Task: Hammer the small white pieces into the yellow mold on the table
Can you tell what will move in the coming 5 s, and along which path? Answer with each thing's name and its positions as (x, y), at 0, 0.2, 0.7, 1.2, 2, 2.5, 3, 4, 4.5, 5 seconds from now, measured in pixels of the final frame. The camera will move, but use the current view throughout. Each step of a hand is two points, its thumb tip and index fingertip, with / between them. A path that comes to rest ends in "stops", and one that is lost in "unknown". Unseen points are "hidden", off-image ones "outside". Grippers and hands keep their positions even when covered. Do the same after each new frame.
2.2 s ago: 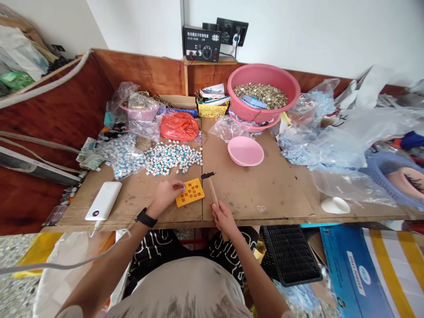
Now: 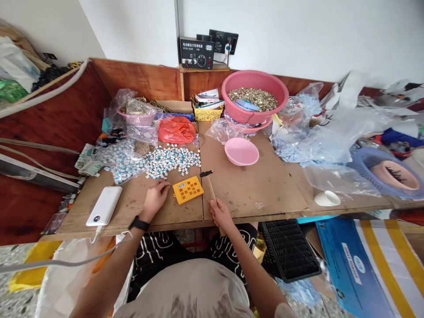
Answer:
left hand: (167, 186)/(171, 186) (164, 191)/(167, 190) (184, 185)/(185, 185) (188, 183)/(186, 176) (167, 179)/(168, 178) (180, 192)/(183, 192) (181, 191)/(183, 188) (167, 174)/(169, 174) (183, 174)/(186, 175) (182, 175)/(186, 175)

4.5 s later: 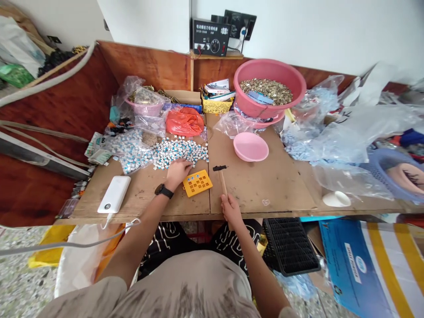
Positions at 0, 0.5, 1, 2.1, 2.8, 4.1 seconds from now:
small hammer with wooden handle: hidden (222, 183) (223, 184) (214, 190) (230, 182) hidden
left hand: (190, 167)/(193, 167) (189, 168)/(193, 168) (188, 182)/(191, 181) (195, 188)/(191, 177) (194, 168)/(196, 170) (203, 183)/(202, 177)

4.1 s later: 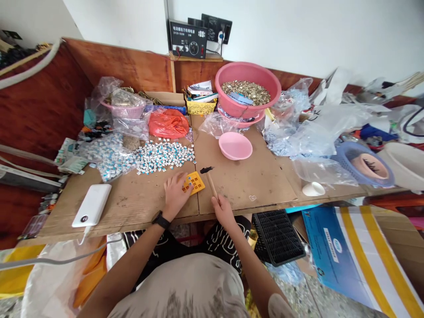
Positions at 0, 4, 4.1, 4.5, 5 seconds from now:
left hand: (191, 186)/(190, 180) (180, 169)/(180, 169) (180, 169)/(180, 169) (178, 171)/(178, 173) (193, 178)/(192, 179)

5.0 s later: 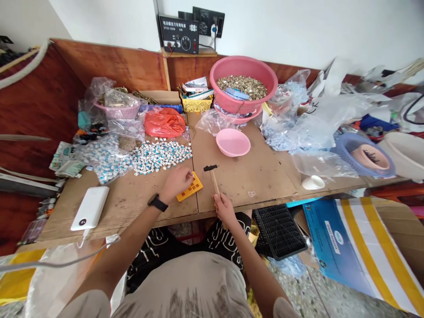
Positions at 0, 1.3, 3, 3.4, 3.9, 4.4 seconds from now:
left hand: (191, 177)/(190, 178) (193, 180)/(191, 174) (159, 172)/(161, 172) (164, 170)/(164, 172) (165, 172)/(165, 173) (180, 189)/(181, 190)

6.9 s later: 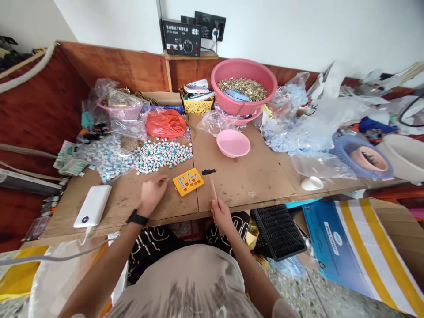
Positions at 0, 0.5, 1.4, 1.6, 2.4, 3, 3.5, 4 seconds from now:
small hammer with wooden handle: hidden (215, 188) (213, 194) (213, 195) (220, 183) (222, 182) (222, 182) (223, 185)
left hand: (169, 181)/(171, 180) (192, 184)/(194, 181) (192, 185)/(194, 188) (193, 186)/(195, 183) (168, 170)/(168, 167) (175, 170)/(176, 168) (196, 183)/(199, 182) (195, 180)/(197, 181)

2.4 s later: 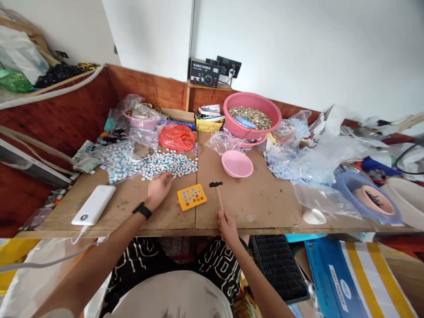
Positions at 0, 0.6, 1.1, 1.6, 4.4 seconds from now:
left hand: (171, 180)/(171, 177) (177, 181)/(179, 179) (196, 196)/(198, 196) (195, 194)/(197, 195) (195, 198)/(197, 192)

